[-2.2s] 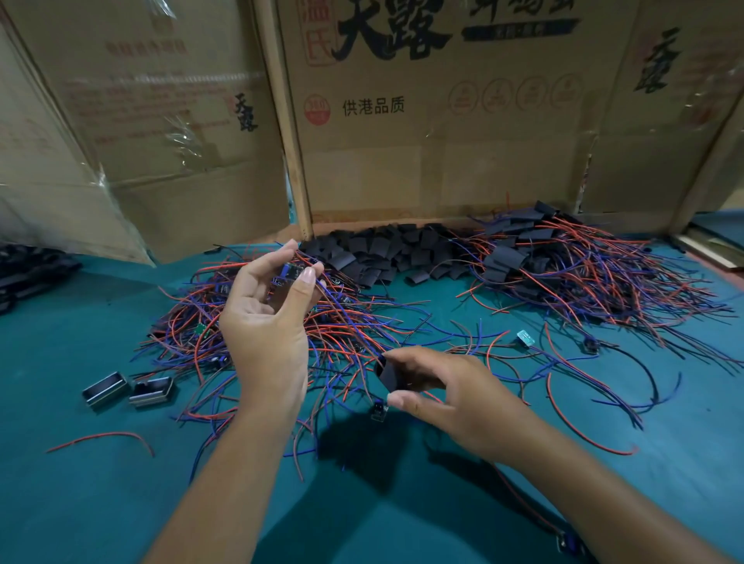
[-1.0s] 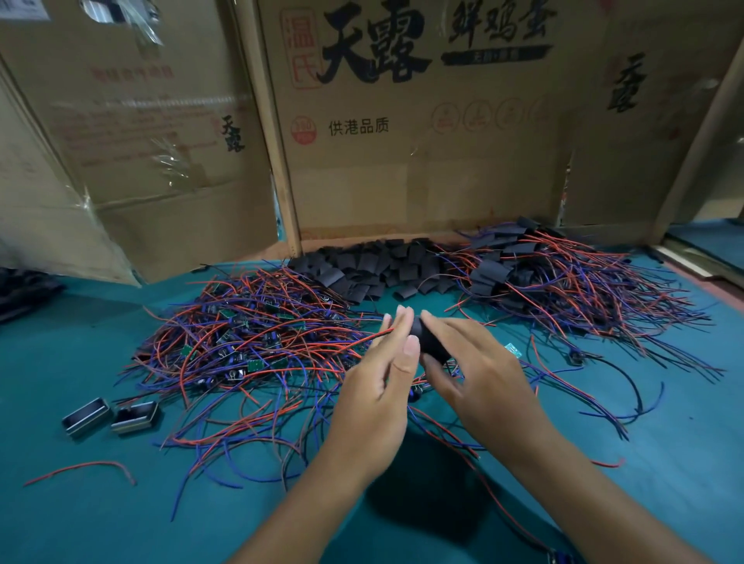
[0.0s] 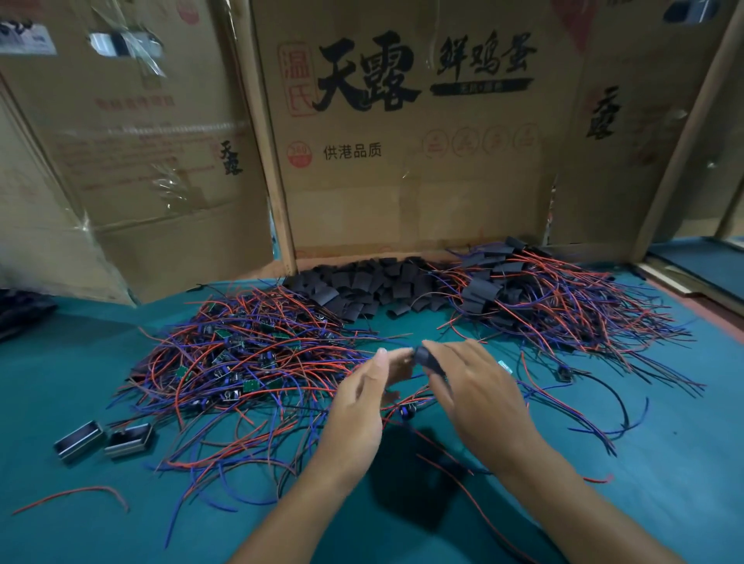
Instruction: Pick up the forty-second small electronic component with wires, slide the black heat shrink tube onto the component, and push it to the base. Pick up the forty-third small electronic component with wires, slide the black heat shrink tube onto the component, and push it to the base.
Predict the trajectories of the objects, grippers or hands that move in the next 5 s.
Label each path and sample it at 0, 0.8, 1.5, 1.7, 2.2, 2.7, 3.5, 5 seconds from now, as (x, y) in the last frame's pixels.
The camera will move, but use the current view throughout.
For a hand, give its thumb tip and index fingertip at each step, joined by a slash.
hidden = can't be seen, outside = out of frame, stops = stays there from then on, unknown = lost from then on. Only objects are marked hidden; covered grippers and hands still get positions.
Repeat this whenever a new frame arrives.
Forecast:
small circuit board with wires: hidden hidden hidden hidden hidden (244, 312) (285, 317) (360, 379)
black heat shrink tube: hidden hidden (399, 389) (408, 388) (418, 369) (422, 367) (413, 366) (422, 370)
left hand: (387, 350)/(416, 355) (380, 370)/(369, 394) (411, 411)/(396, 358) (422, 407)/(411, 361) (248, 318)/(244, 320) (250, 313)/(239, 308) (315, 327)/(295, 301) (381, 372)/(369, 393)
right hand: (432, 376)/(430, 352) (410, 308)/(413, 297) (397, 380)/(390, 388) (413, 383)/(399, 392) (423, 360)/(399, 368) (426, 354)/(404, 363) (415, 358)/(404, 354) (421, 381)/(414, 369)

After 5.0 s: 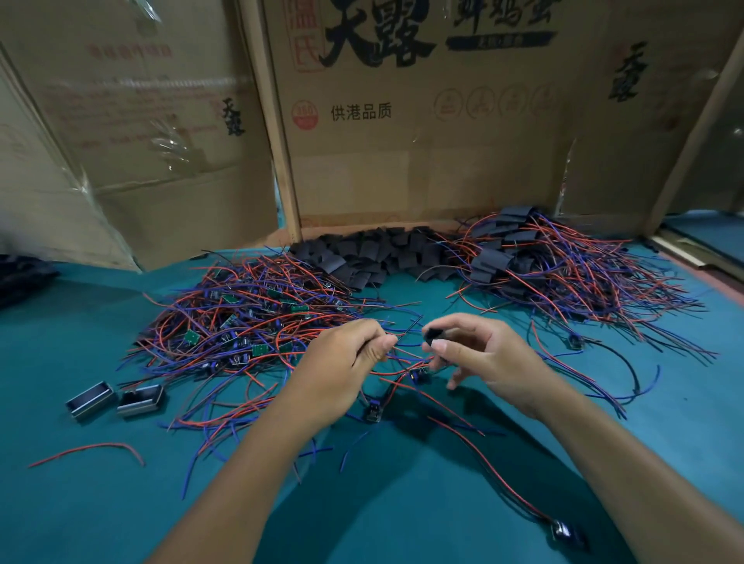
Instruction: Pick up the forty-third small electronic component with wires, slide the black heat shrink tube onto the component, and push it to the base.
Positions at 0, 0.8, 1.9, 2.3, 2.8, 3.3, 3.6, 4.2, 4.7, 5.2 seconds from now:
small circuit board with wires: (372, 344) (375, 341) (345, 382) (351, 371) (392, 349) (404, 347) (397, 355) (404, 355) (480, 195) hidden
black heat shrink tube: (435, 336) (427, 353) (427, 358) (433, 365) (416, 350) (424, 346) (413, 357) (412, 357) (484, 196) hidden
left hand: (394, 337)/(381, 359) (387, 333)/(370, 353) (352, 385)/(346, 364) (368, 365)/(364, 361) (401, 341)/(394, 347) (394, 350)/(404, 345) (395, 349)/(388, 348) (402, 353)/(391, 351) (353, 329)/(348, 343) (364, 336)/(360, 350)
right hand: (433, 347)/(426, 336) (418, 367)/(411, 340) (415, 358)/(410, 349) (420, 367)/(420, 351) (408, 366)/(402, 334) (414, 362)/(405, 331) (405, 371)/(396, 340) (414, 369)/(400, 345) (482, 196)/(488, 198) (366, 272)/(381, 283)

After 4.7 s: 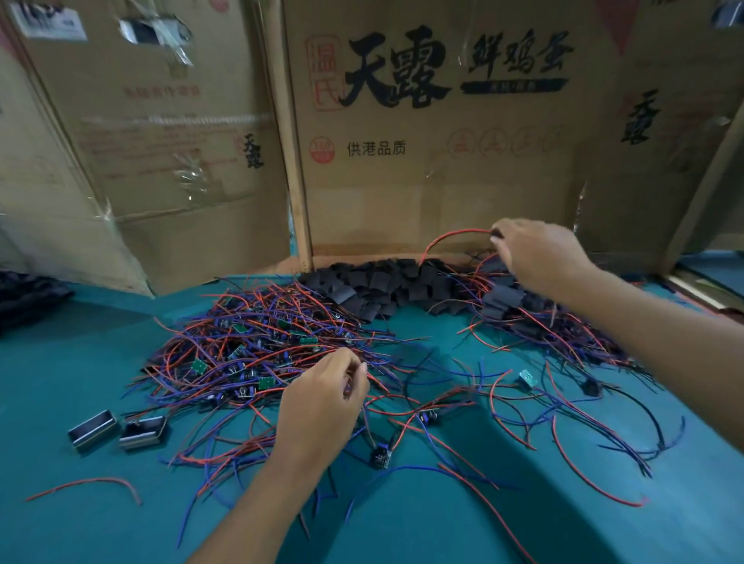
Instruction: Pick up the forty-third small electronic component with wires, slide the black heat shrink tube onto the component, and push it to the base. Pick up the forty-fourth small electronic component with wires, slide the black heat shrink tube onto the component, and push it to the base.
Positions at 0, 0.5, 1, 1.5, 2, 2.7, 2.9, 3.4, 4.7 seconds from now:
small circuit board with wires: hidden hidden hidden hidden hidden hidden (333, 368) (362, 364) (348, 368)
black heat shrink tube: hidden hidden hidden hidden (460, 379) (457, 397) (464, 390) (451, 406) (500, 360)
left hand: (364, 366)/(358, 381) (375, 373)/(370, 388) (379, 374)/(372, 389) (338, 352)/(334, 363) (268, 373)/(282, 379) (316, 361)/(313, 368) (337, 359)/(336, 366) (373, 370)/(378, 356) (383, 358)/(367, 381)
right hand: (496, 235)/(502, 236) (376, 303)/(392, 315) (357, 289)/(369, 282) (354, 294)/(359, 296) (437, 387)/(432, 388) (440, 404)/(441, 401) (447, 394)/(447, 392) (431, 404)/(431, 399) (482, 353)/(465, 339)

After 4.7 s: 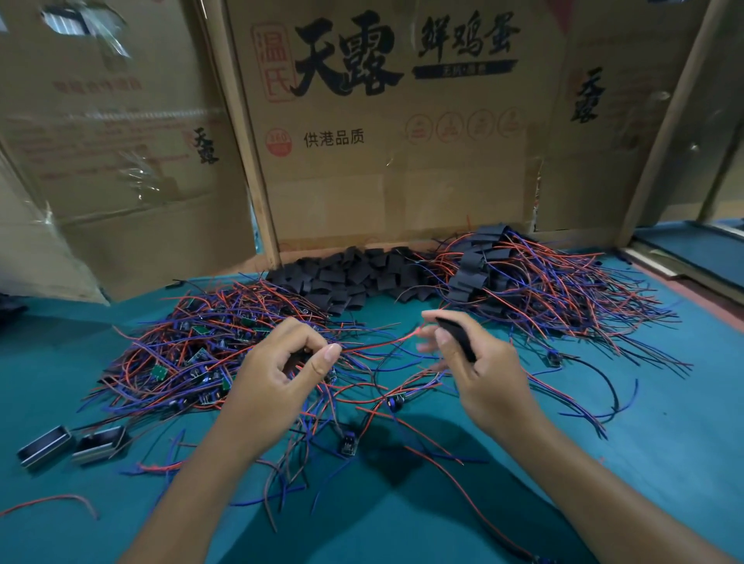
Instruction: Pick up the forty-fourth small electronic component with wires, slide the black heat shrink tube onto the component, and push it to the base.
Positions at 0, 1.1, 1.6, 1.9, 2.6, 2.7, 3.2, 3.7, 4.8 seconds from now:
small circuit board with wires: (302, 358) (310, 362) (321, 370) (323, 371) (394, 391) (398, 394) (403, 397) (408, 398) hidden
black heat shrink tube: (457, 338) (461, 364) (458, 376) (451, 386) (423, 393) (420, 398) (421, 401) (420, 397) hidden
left hand: (337, 345)/(324, 369) (347, 360)/(328, 374) (358, 372)/(335, 381) (360, 372)/(335, 381) (409, 405)/(401, 382) (409, 411)/(397, 388) (410, 404)/(400, 400) (393, 410)/(414, 405) (333, 361)/(317, 381)
right hand: (439, 333)/(422, 320) (425, 389)/(454, 368) (425, 392)/(442, 376) (421, 400)/(435, 383) (399, 402)/(428, 392) (397, 407)/(425, 395) (392, 402)/(419, 400) (409, 393)/(416, 395) (395, 268)/(402, 263)

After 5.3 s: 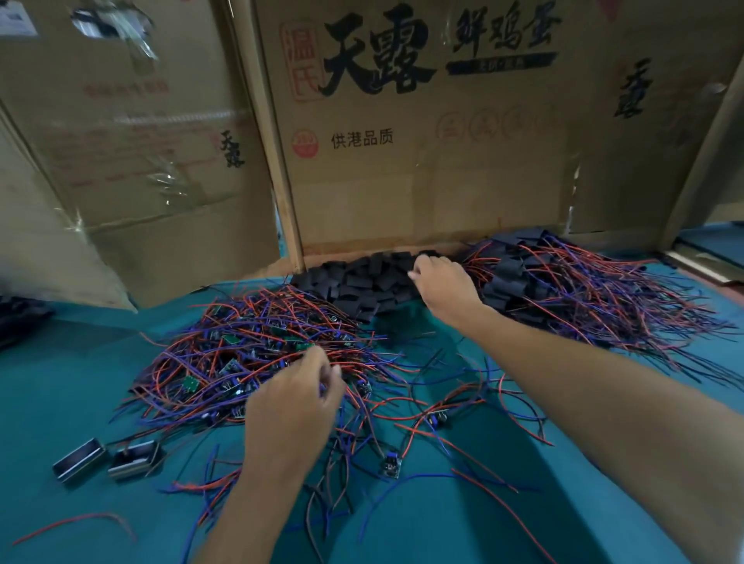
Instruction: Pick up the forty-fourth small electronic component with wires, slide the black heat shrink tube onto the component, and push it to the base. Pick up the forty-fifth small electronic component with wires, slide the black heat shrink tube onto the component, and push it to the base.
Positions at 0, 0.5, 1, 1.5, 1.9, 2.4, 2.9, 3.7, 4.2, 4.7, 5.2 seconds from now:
small circuit board with wires: hidden hidden hidden (275, 374) (275, 382) (288, 366) (305, 352) (325, 334) (317, 310) (318, 321) (320, 326)
black heat shrink tube: hidden hidden (508, 380) (502, 385) (497, 390) (497, 382) (498, 377) (500, 370) (500, 384) (489, 380) (466, 420)
left hand: (337, 370)/(320, 390) (271, 374)/(243, 380) (251, 381)/(240, 372) (264, 366)/(263, 359) (286, 384)/(277, 364) (298, 367)/(291, 337) (315, 358)/(305, 338) (314, 327)/(336, 308) (313, 316)/(323, 298) (310, 314)/(320, 325) (308, 315)/(317, 328)
right hand: (413, 271)/(420, 270) (502, 352)/(490, 369) (486, 371)/(490, 386) (479, 376)/(484, 389) (476, 384)/(481, 396) (481, 376)/(494, 407) (490, 369)/(475, 389) (491, 366)/(470, 364) (479, 375)/(471, 375) (469, 399)/(467, 371) (466, 421)/(435, 405)

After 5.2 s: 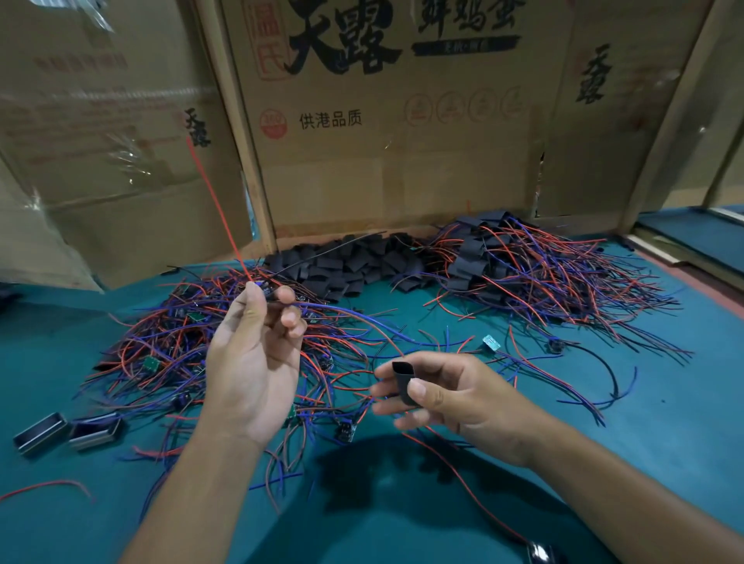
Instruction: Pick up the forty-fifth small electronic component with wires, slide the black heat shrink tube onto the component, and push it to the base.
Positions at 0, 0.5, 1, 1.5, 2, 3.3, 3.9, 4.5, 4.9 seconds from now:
small circuit board with wires: (269, 297) (277, 298) (385, 346) (401, 354) (403, 366) (483, 188) hidden hidden hidden
black heat shrink tube: (406, 383) (418, 378) (419, 370) (428, 361) (421, 370) (488, 188) hidden hidden hidden
black heat shrink tube: hidden hidden hidden hidden hidden hidden hidden (399, 321) (466, 364)
left hand: (257, 285)/(265, 298) (265, 292)/(269, 307) (398, 347)/(392, 336) (408, 367)/(403, 351) (402, 374)/(399, 360) (377, 366)/(355, 383) (337, 347)/(322, 367) (241, 319)/(230, 353) (279, 402)/(265, 394)
right hand: (404, 383)/(379, 370) (425, 369)/(376, 361) (404, 388)/(402, 369) (401, 373)/(407, 353) (401, 382)/(400, 356) (493, 198)/(486, 176) (351, 292)/(357, 298) (387, 319)/(400, 319) (443, 340)/(450, 347)

